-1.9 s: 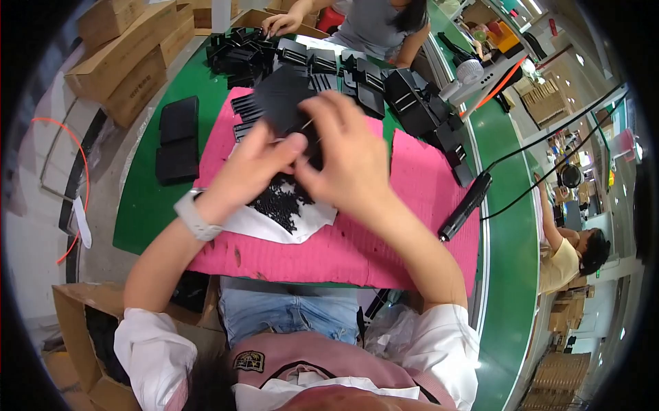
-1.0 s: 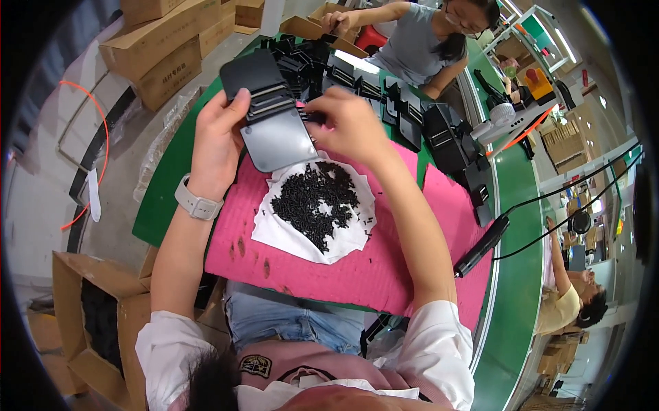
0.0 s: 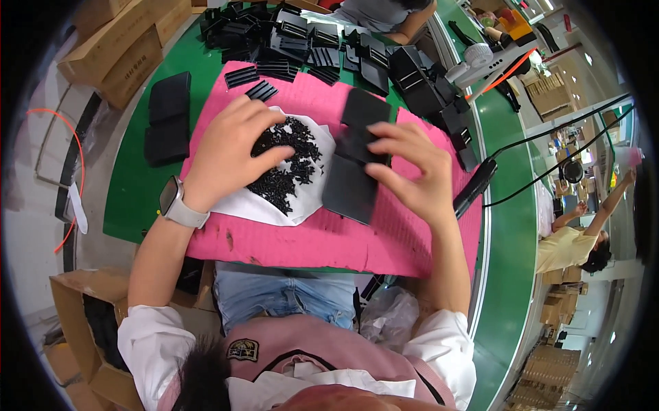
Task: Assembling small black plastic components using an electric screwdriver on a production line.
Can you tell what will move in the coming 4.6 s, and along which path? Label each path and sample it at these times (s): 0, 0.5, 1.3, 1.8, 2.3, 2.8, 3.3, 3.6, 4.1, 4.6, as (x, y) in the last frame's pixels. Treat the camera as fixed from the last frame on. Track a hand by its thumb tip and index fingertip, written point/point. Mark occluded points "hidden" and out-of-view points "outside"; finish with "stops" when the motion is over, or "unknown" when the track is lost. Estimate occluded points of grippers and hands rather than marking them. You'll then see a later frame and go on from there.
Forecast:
black hinged plastic plate: (356, 154) (365, 193) stops
small black ribbed cover: (360, 145) (370, 188) stops
black electric screwdriver: (475, 188) (475, 188) (483, 156) (526, 145) (502, 141) (503, 145) (502, 146) (492, 145) (480, 140) (471, 140)
tiny black screw: hidden hidden hidden (352, 160) (355, 166) (354, 170) (355, 172) (353, 179) hidden hidden
left hand: (280, 145)/(280, 118) (270, 134)/(263, 131) (336, 147)/(339, 144) (350, 159)/(357, 148) (351, 170)/(355, 150) (350, 172)/(352, 151) (351, 172)/(353, 152) (348, 176)/(351, 157) (343, 173)/(336, 144) (356, 166)/(351, 154)
right hand: (375, 169)/(378, 148) (403, 189)/(408, 170) (476, 157)/(469, 122) (571, 160)/(531, 81) (544, 154)/(501, 94) (532, 138)/(484, 81) (522, 128)/(473, 81) (511, 115)/(463, 74) (458, 120)/(432, 85) (430, 175)/(433, 115)

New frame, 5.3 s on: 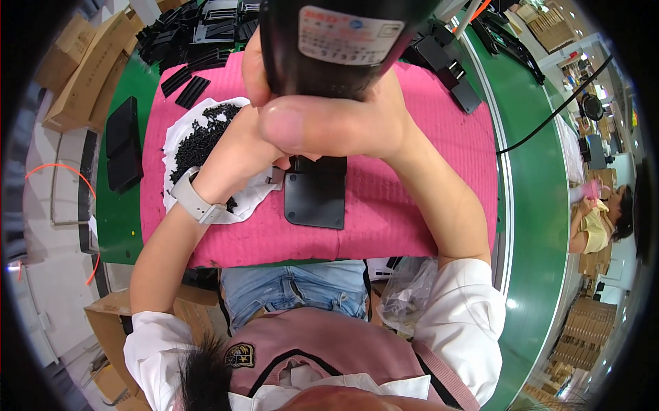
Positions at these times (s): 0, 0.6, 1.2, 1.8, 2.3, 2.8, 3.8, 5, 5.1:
black electric screwdriver: (329, 51) (433, 44) (423, 53) (409, 46) (400, 48) (409, 52) (461, 80) (426, 66) (432, 60)
left hand: (303, 133)/(310, 130) (293, 129)/(296, 118) (293, 154)/(289, 139) (295, 162)/(283, 143) (298, 164)/(283, 144) (291, 156)/(278, 139) (308, 174)/(306, 137) (310, 170)/(309, 137) (308, 168)/(307, 135)
right hand: (260, 136)/(254, 90) (553, 27)/outside outside (534, 54)/(449, 1) outside (494, 18)/outside (451, 89)/(390, 49) (336, 104)/(346, 75) (342, 100)/(341, 71)

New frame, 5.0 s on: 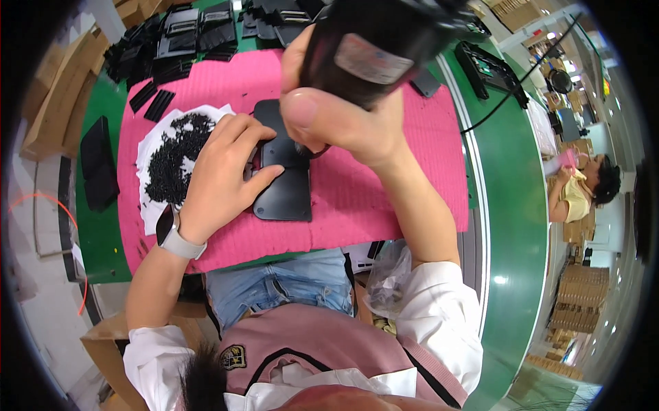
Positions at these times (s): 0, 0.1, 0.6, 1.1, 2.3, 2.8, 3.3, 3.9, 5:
black hinged plastic plate: (282, 160) (282, 162) (279, 161) (276, 163) (82, 302) hidden hidden hidden hidden
black electric screwdriver: (360, 57) (372, 50) (424, 74) (430, 118) stops
black hinged plastic plate: (267, 21) (267, 21) (267, 21) (267, 21) hidden (285, 25) (121, 94) (92, 124) (179, 107)
small black ribbed cover: (159, 105) (159, 105) (159, 105) (159, 105) (159, 105) (159, 105) (159, 108) (160, 112) (190, 106)
left hand: (272, 170)/(269, 139) (271, 168)/(266, 136) (268, 163)/(253, 130) (227, 135)/(220, 120) (74, 323)/(70, 312) (110, 367)/(112, 363) (104, 99)/(128, 80) (71, 119)/(79, 104) (159, 116)/(170, 95)
right hand: (280, 103)/(290, 76) (285, 99)/(285, 73) (389, 83)/(399, 43) (292, 155)/(257, 147) (320, 81)/(304, 89) (297, 46)/(295, 15) (184, 107)/(153, 78) (179, 103)/(161, 100) (200, 90)/(219, 50)

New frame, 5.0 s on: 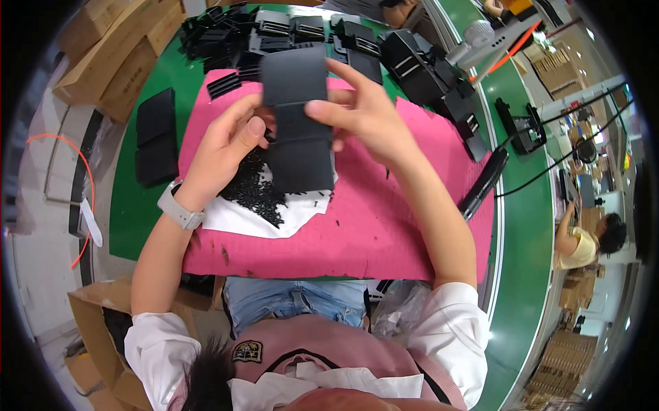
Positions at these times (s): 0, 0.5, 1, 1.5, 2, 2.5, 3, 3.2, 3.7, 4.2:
black electric screwdriver: (483, 184) (483, 184) (483, 184) (473, 175) (514, 179) (495, 177) (506, 172) (506, 174) (503, 164) (457, 133)
black hinged plastic plate: (299, 120) (380, 177) (386, 186) (386, 186) (386, 186) (386, 186) (379, 183) stops
small black ribbed cover: (302, 121) (379, 172) (386, 178) stops
left hand: (263, 117)/(269, 97) (333, 131)/(333, 118) (333, 141)/(331, 134) (362, 160)/(363, 150) (371, 169)/(380, 165) (367, 182)/(372, 170) (370, 166)/(350, 148) (372, 172)/(360, 153) (369, 173)/(352, 160) (373, 176)/(352, 167)
right hand: (312, 108)/(324, 71) (383, 166)/(392, 164) (449, 156)/(464, 159) (480, 156)/(475, 149) (573, 187)/(552, 123) (553, 172)/(526, 130) (523, 156)/(488, 114) (492, 141)/(465, 110) (443, 127)/(428, 105) (483, 145)/(440, 104)

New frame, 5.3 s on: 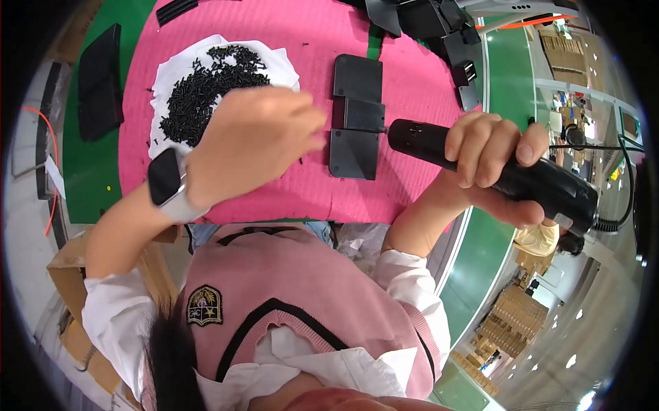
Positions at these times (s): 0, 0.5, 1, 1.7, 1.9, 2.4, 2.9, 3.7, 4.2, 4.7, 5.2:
black electric screwdriver: (492, 167) (477, 156) (473, 172) (461, 184) (458, 181) (455, 182) (463, 145) (493, 128) (485, 115) (448, 124) (467, 143)
black hinged plastic plate: (356, 117) (356, 117) (356, 117) (356, 117) (356, 117) (356, 117) (356, 117) (351, 113) (355, 112) (363, 120) (310, 151)
small black ribbed cover: (362, 115) (362, 115) (362, 115) (362, 115) (362, 115) (362, 115) (362, 115) (357, 113) (360, 111) (369, 117) (314, 154)
tiny black screw: (301, 160) (316, 155) (332, 149) (323, 155) (318, 154) (316, 155) (347, 146) hidden hidden hidden hidden
left hand: (311, 136)/(305, 115) (309, 150)/(295, 150) (319, 157)/(327, 151) (313, 159)/(318, 148) (311, 159)/(315, 148) (310, 160)/(315, 152) (322, 160)/(320, 120) (321, 164)/(345, 124) (327, 162)/(349, 120) (343, 166)/(341, 121) (289, 158)/(248, 119)
right hand: (530, 233)/(523, 143) (539, 213)/(528, 142) (545, 230)/(545, 166) (511, 252)/(501, 176) (507, 251)/(494, 174) (503, 253)/(490, 175) (544, 189)/(523, 120) (503, 138)/(483, 94) (456, 106)/(460, 83) (442, 126)/(473, 108) (330, 189)/(344, 158)

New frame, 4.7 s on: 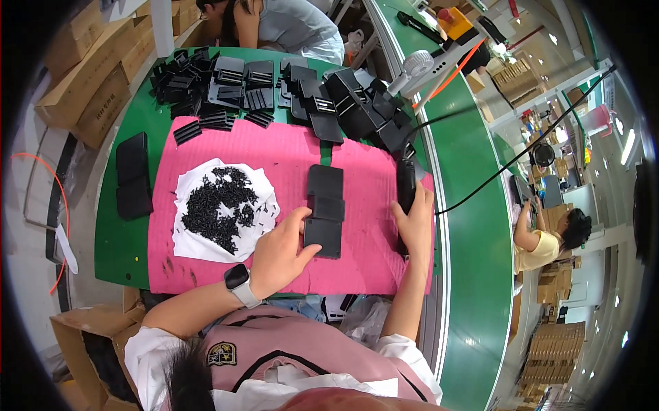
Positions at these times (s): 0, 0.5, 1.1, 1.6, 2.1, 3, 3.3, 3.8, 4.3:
black electric screwdriver: (406, 200) (425, 210) stops
black hinged plastic plate: (324, 212) (286, 232) (74, 285) hidden hidden hidden hidden hidden hidden
small black ribbed cover: (328, 209) (288, 233) hidden hidden hidden hidden hidden hidden hidden
black hinged plastic plate: (350, 104) (350, 104) (350, 104) (354, 103) (199, 159) (207, 159) (214, 164) (223, 172) (230, 181)
small black ribbed cover: (258, 118) (258, 118) (258, 118) (258, 118) (258, 118) (252, 144) (246, 145) (224, 175) (229, 183)
left hand: (317, 248)/(309, 214) (268, 232)/(242, 206) (57, 283)/(61, 270) (68, 346)/(71, 339) (194, 145)/(195, 125) (193, 155)/(202, 139) (205, 163)/(206, 142) (218, 176)/(222, 151) (217, 175)/(228, 152)
right hand: (394, 202)/(416, 178) (301, 257)/(306, 234) (241, 205)/(231, 199) (335, 127)/(339, 103) (235, 200)/(217, 158) (262, 149)/(257, 131) (248, 152)/(248, 113) (241, 176)/(228, 159) (234, 179)/(238, 163)

